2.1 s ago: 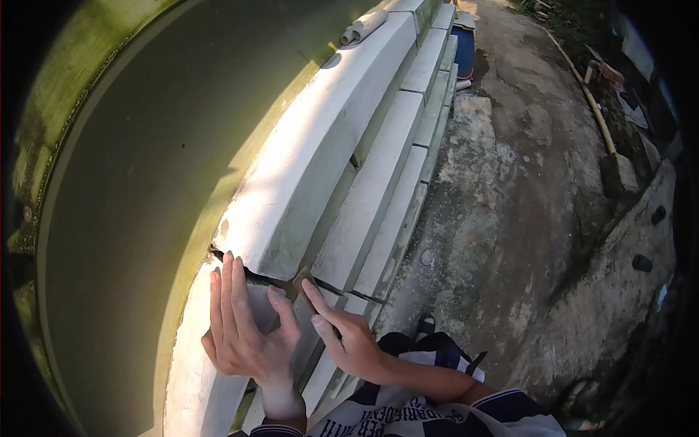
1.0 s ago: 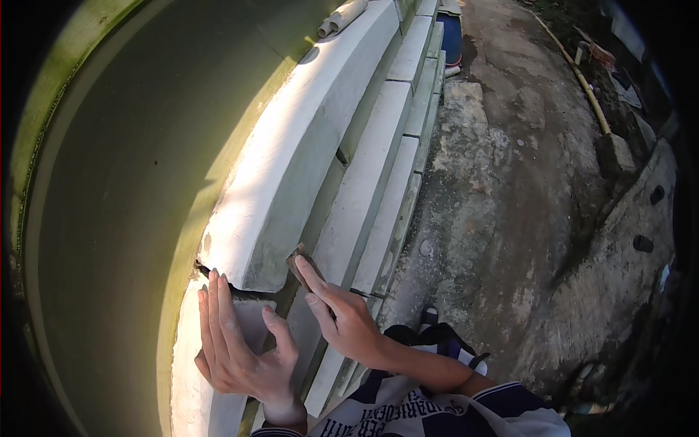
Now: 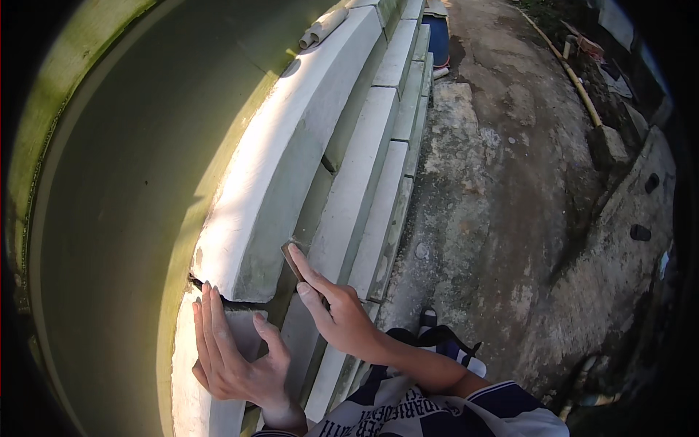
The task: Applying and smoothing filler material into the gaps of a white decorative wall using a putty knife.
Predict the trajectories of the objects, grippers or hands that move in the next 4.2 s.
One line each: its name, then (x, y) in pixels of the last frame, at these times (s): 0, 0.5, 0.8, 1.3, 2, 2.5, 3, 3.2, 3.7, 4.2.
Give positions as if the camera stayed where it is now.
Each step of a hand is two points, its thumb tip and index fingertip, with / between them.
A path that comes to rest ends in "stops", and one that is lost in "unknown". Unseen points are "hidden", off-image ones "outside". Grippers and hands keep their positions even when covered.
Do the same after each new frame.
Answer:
putty knife with gray and yellow handle: (306, 279) (309, 266) (311, 263) (318, 228) (326, 265) (331, 269) (321, 265) (323, 273) (325, 259) (332, 210)
right hand: (301, 287)/(294, 245) (304, 277)/(301, 233) (310, 268)/(304, 228) (310, 236)/(308, 193) (321, 271)/(313, 234) (324, 274)/(317, 240) (313, 269)/(305, 232) (320, 273)/(310, 240) (316, 264)/(308, 230) (324, 215)/(321, 173)

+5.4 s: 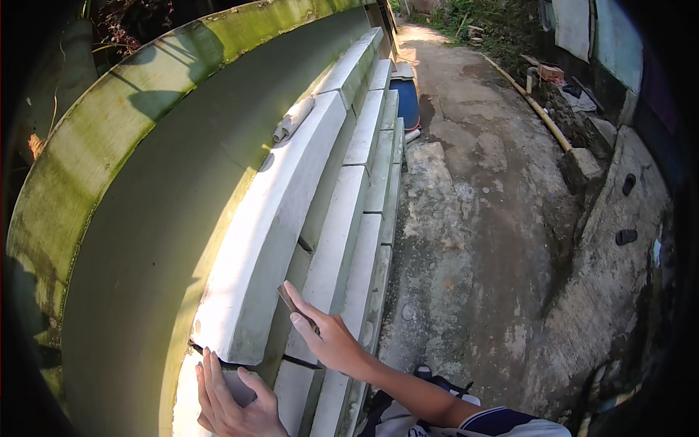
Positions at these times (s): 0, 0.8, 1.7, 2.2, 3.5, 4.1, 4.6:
putty knife with gray and yellow handle: (303, 315) (309, 350) (305, 365) (323, 338) (322, 262) (322, 274) (457, 361)
left hand: (232, 374)/(208, 354) (231, 371)/(212, 353) (242, 380)/(215, 356) (250, 377)/(221, 356) (243, 370)/(216, 355) (237, 372)/(206, 355) (247, 368)/(217, 351)
right hand: (293, 317)/(291, 281) (299, 358)/(286, 327) (298, 369)/(287, 337) (312, 344)/(305, 311) (311, 251)/(309, 222) (310, 263)/(310, 235) (440, 353)/(440, 343)

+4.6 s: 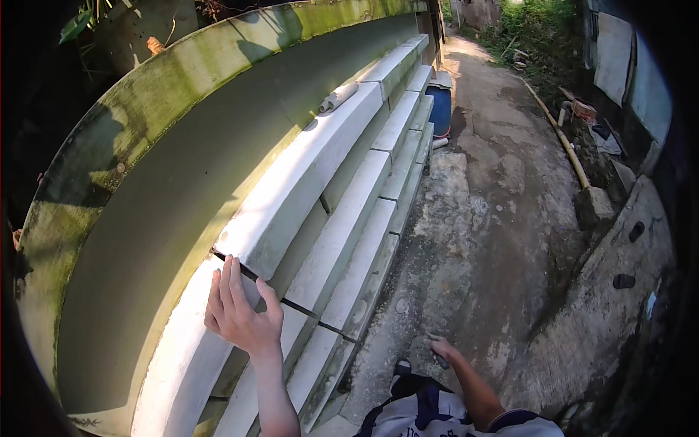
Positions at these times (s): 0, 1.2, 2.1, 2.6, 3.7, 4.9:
putty knife with gray and yellow handle: (437, 353) (496, 313) (417, 213) (358, 124) (359, 225) (381, 292)
left hand: (252, 286)/(231, 261) (247, 281)/(227, 257) (256, 274)/(236, 256) (249, 283)/(232, 267) (265, 283)/(239, 274) (270, 286)/(242, 261)
right hand: (422, 341)/(425, 333) (495, 321)/(485, 312) (427, 175)/(427, 185) (368, 83)/(371, 105) (380, 212)/(367, 212) (363, 302)/(369, 261)

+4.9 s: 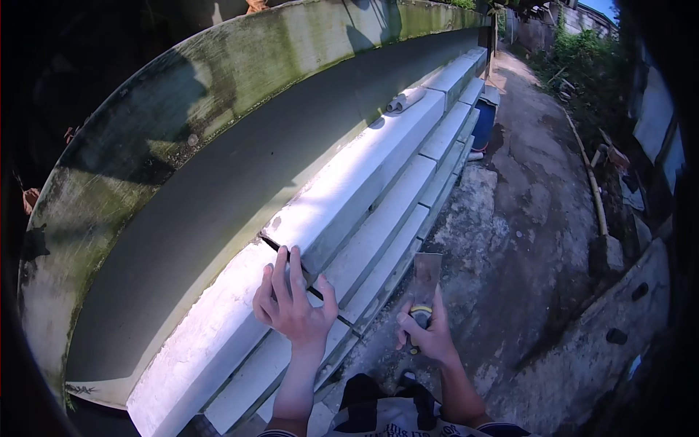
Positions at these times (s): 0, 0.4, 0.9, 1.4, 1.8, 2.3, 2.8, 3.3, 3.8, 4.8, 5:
putty knife with gray and yellow handle: (422, 306) (377, 267) (378, 244) (400, 241) (340, 318) (364, 291) (359, 287) (387, 294) (375, 301) (400, 255) (411, 303)
left hand: (316, 281)/(295, 252) (322, 282)/(300, 251) (324, 282)/(299, 252) (327, 281)/(301, 251) (327, 281)/(291, 256) (310, 289)/(290, 254) (311, 290)/(298, 251) (311, 293)/(305, 256) (308, 292)/(295, 258) (354, 291)/(332, 267) (392, 272)/(385, 238)
right hand: (404, 312)/(416, 274) (364, 278)/(373, 222) (362, 244)/(373, 193) (381, 235)/(376, 186) (330, 285)/(328, 246) (354, 256)/(358, 225) (348, 252)/(353, 219) (375, 266)/(387, 245) (361, 293)/(376, 264) (391, 254)/(390, 235) (405, 295)/(397, 291)

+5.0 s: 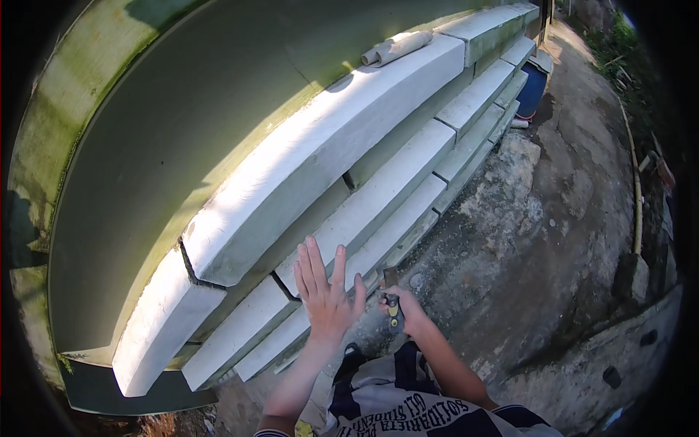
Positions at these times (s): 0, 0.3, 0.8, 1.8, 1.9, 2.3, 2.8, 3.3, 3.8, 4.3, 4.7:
putty knife with gray and yellow handle: (392, 299) (419, 307) (408, 309) (250, 365) (240, 364) (189, 339) (193, 308) (203, 328) (221, 318) (245, 332) (230, 302)
left hand: (353, 277)/(333, 244) (321, 221)/(317, 181) (307, 319)/(287, 292) (195, 302)/(173, 283) (198, 300)/(177, 281) stops
right hand: (386, 289)/(380, 281) (415, 298)/(412, 291) (396, 324)/(403, 297) (258, 372)/(260, 351) (244, 369)/(244, 339) (165, 335)/(186, 292) (163, 271)/(184, 282) (174, 295)/(189, 311) (194, 290)/(207, 300) (214, 296)/(228, 312) (210, 283)/(221, 291)

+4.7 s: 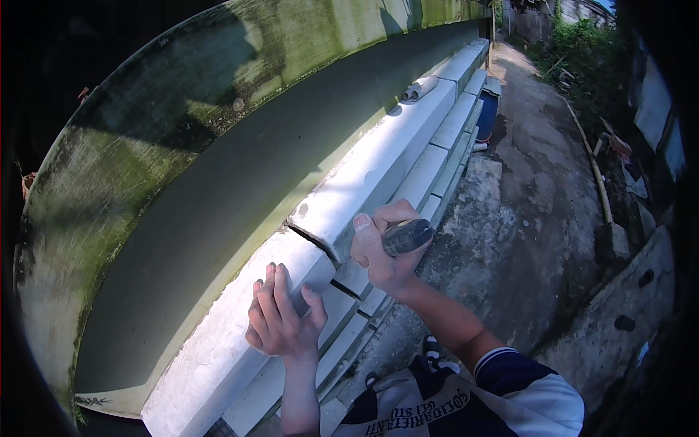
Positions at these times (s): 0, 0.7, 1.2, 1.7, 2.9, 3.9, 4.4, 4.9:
putty knife with gray and yellow handle: (384, 243) (375, 251) (417, 274) (480, 293) (457, 151) (477, 190) (473, 180) (456, 167)
left hand: (295, 286)/(275, 268) (293, 287)/(272, 269) (332, 297)/(312, 271) (391, 284)/(390, 268) (290, 288)/(265, 280) (274, 293)/(262, 275) (272, 292)/(260, 282) (433, 194)/(415, 197)
right hand: (360, 233)/(373, 236) (345, 244)/(357, 244) (396, 265)/(403, 271) (479, 282)/(485, 275) (480, 129)/(470, 149) (482, 178)/(465, 183) (489, 185)/(471, 180) (466, 175)/(458, 157)

